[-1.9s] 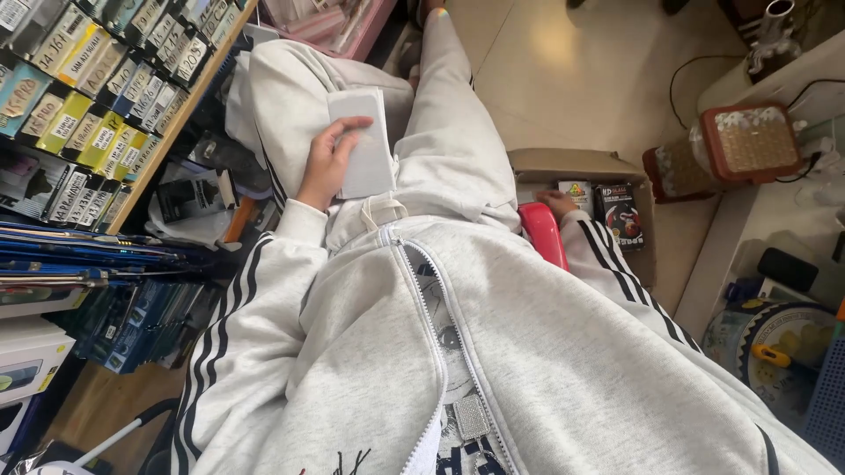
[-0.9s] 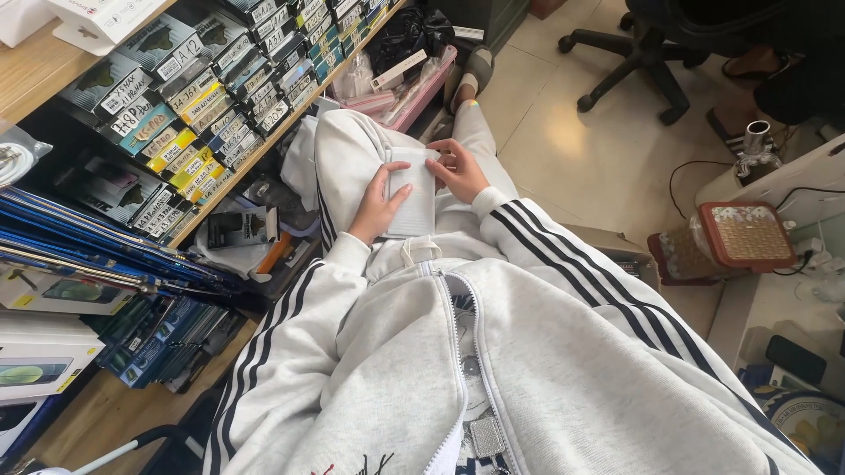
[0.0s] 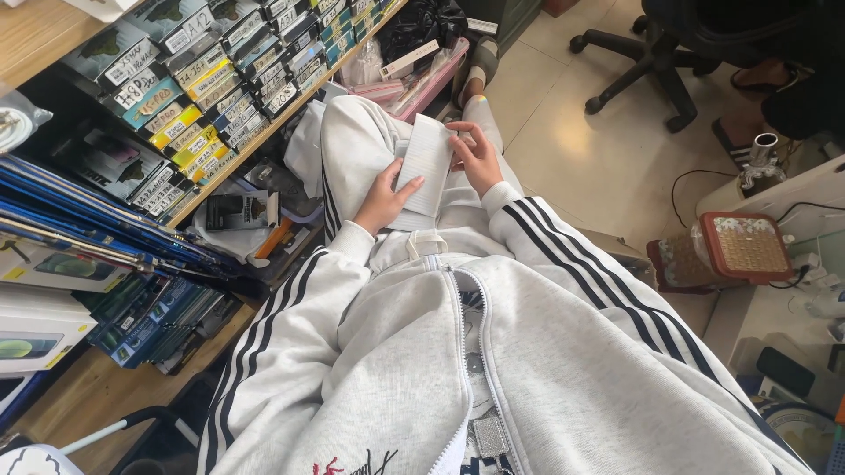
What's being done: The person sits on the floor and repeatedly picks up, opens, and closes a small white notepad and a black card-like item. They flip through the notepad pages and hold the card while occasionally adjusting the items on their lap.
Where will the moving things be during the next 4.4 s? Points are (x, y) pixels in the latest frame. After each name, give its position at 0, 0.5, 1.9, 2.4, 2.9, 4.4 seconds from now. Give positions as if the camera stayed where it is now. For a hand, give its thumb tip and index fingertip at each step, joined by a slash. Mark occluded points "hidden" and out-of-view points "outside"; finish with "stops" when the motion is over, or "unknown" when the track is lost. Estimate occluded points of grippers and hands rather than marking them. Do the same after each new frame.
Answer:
white paper sleeve: (425, 165) (427, 168) (430, 179) (430, 175) (426, 173) (415, 181)
black screen protector with gold logo: hidden hidden hidden (451, 125) (503, 113) (432, 132)
left hand: (428, 177)/(422, 169) (431, 181)/(424, 173) (436, 180)/(425, 181) (428, 177)/(426, 174) (421, 172)/(417, 183) (414, 160)/(420, 168)
right hand: (453, 137)/(450, 126) (448, 130)/(442, 121) (448, 141)/(448, 141) (453, 135)/(451, 137) (533, 105)/(527, 111) (442, 144)/(430, 125)

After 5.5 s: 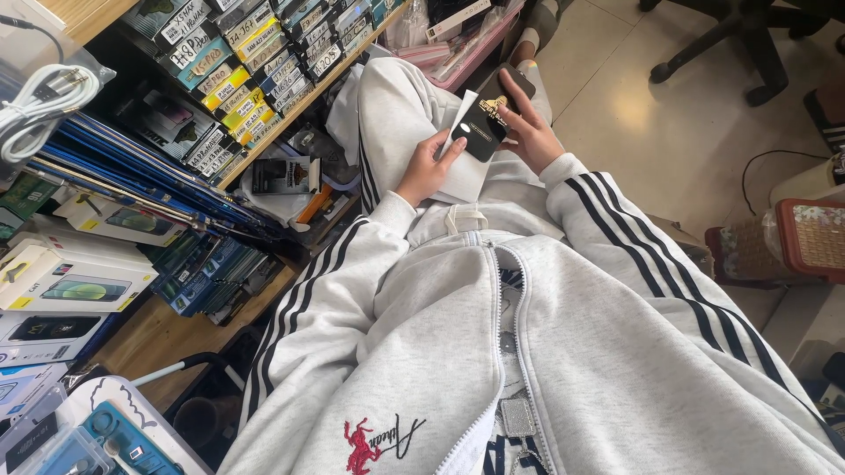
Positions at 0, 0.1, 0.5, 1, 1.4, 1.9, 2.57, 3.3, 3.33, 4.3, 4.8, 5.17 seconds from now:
left hand: (465, 139)/(466, 151) (466, 141)/(474, 142) (461, 138)/(467, 137) (467, 142)/(474, 144) (464, 139)/(467, 149) (467, 141)/(472, 146) (463, 139)/(465, 146) (467, 142)/(476, 144) (467, 142)/(475, 144) (466, 142)/(474, 142) (466, 141)/(467, 126) (465, 141)/(468, 130)
right hand: (500, 105)/(501, 72) (500, 104)/(511, 66) (471, 152)/(451, 129) (505, 99)/(506, 67) (477, 144)/(467, 109) (491, 121)/(481, 95) (478, 153)/(459, 123) (495, 113)/(511, 67) (493, 117)/(505, 71) (497, 112)/(506, 70) (473, 164)/(449, 133) (481, 138)/(465, 109)

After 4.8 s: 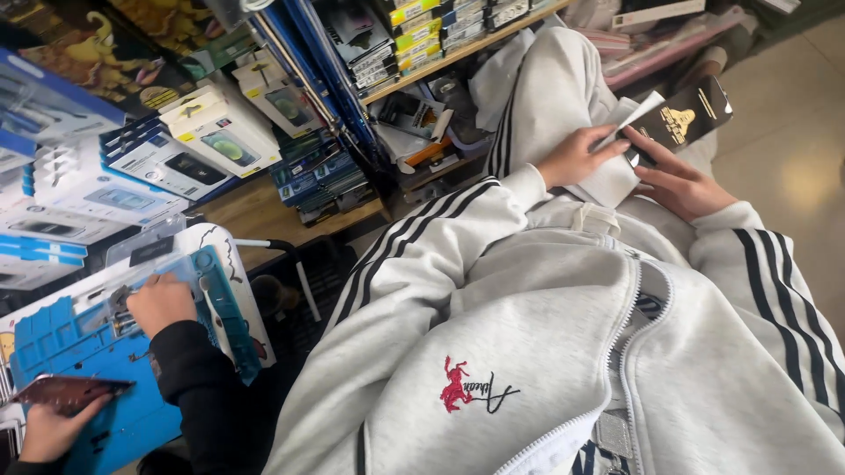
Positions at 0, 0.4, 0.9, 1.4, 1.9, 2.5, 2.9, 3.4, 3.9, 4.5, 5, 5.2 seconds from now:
right hand: (638, 170)/(623, 129) (658, 146)/(650, 110) (644, 164)/(639, 116) (673, 133)/(695, 88) (642, 164)/(625, 131) (680, 131)/(715, 84) (649, 159)/(648, 111) (674, 135)/(683, 91) (651, 156)/(654, 104) (658, 149)/(654, 110) (655, 150)/(686, 93) (642, 169)/(637, 119)

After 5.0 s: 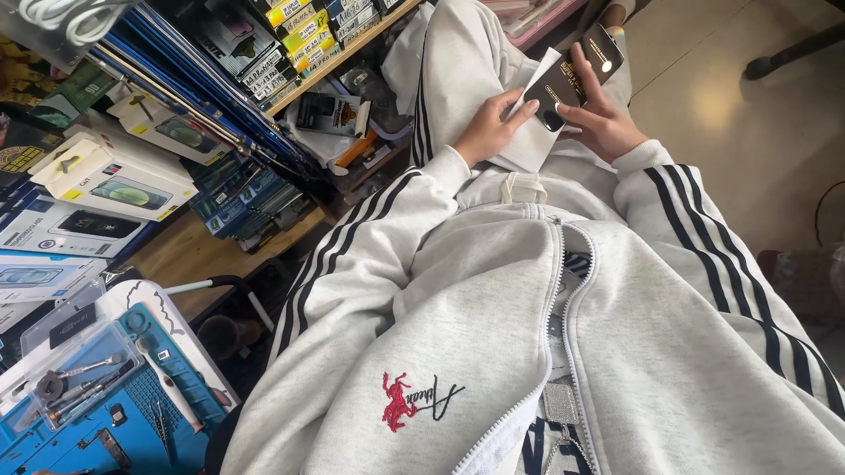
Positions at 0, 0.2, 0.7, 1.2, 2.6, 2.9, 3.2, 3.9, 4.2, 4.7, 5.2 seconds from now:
black screen protector with gold logo: (573, 78) (574, 72) (576, 78) (578, 80) (573, 77) (574, 75) (574, 74) (587, 130) stops
left hand: (535, 104)/(528, 89) (535, 100)/(540, 85) (536, 106)/(529, 89) (537, 107)/(528, 90) (535, 103)/(529, 88) (535, 103)/(533, 90) (535, 103)/(531, 117) (548, 138)/(555, 132) (548, 139)/(555, 131) (546, 132)/(555, 132) (546, 131)/(552, 135)
right hand: (559, 107)/(575, 44) (550, 128)/(537, 79) (563, 103)/(544, 86) (575, 88)/(593, 35) (564, 101)/(570, 46) (555, 120)/(546, 74) (641, 56)/(621, 33) (634, 99)/(648, 82) (629, 105)/(644, 85) stops

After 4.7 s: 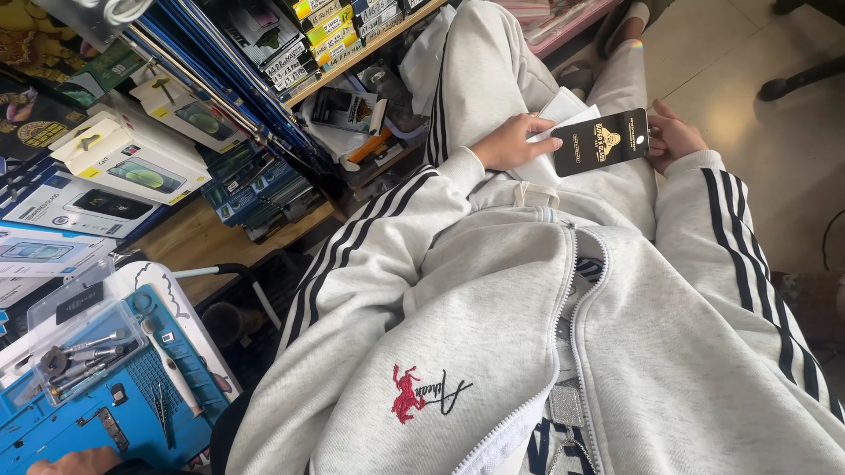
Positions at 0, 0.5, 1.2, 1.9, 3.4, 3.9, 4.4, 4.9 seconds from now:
white paper sleeve: (549, 146) (548, 147) (548, 147) (547, 147) (539, 122) (545, 134) stops
black screen protector with gold logo: (601, 142) (600, 143) (598, 143) (597, 144) (586, 77) (595, 94) (599, 95) (588, 90)
left hand: (562, 142)/(571, 142) (562, 141)/(568, 145) (561, 142)/(570, 144) (561, 147)/(563, 140) (544, 103)/(549, 111) (556, 115)/(555, 125) (559, 115)/(562, 123) (549, 107)/(546, 122)
right hand: (645, 124)/(656, 102) (643, 122)/(656, 102) (642, 120)/(657, 99) (642, 123)/(657, 104) (569, 126)/(551, 100) (614, 92)/(633, 53) (573, 124)/(557, 101) (610, 88)/(644, 47)

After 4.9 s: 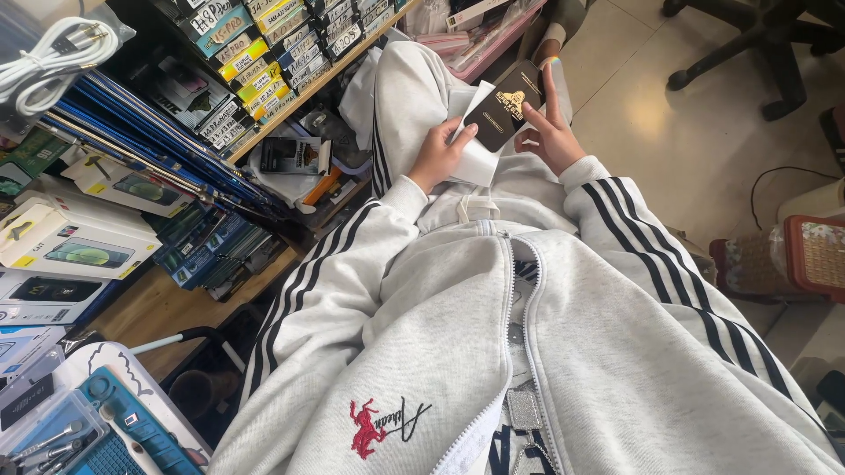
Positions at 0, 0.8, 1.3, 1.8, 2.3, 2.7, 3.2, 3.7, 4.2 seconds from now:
left hand: (475, 125)/(476, 139) (481, 132)/(485, 139) (478, 131)/(478, 142) (483, 130)/(487, 139) (478, 132)/(485, 137) (478, 129)/(487, 131) (479, 130)/(486, 135) (472, 122)/(475, 136) (490, 130)/(493, 136)
right hand: (523, 102)/(545, 62) (518, 110)/(516, 78) (494, 144)/(486, 107) (509, 123)/(523, 77) (490, 151)/(473, 118) (507, 122)/(516, 79) (494, 145)/(473, 122) (523, 105)/(544, 78) (508, 110)/(509, 105)

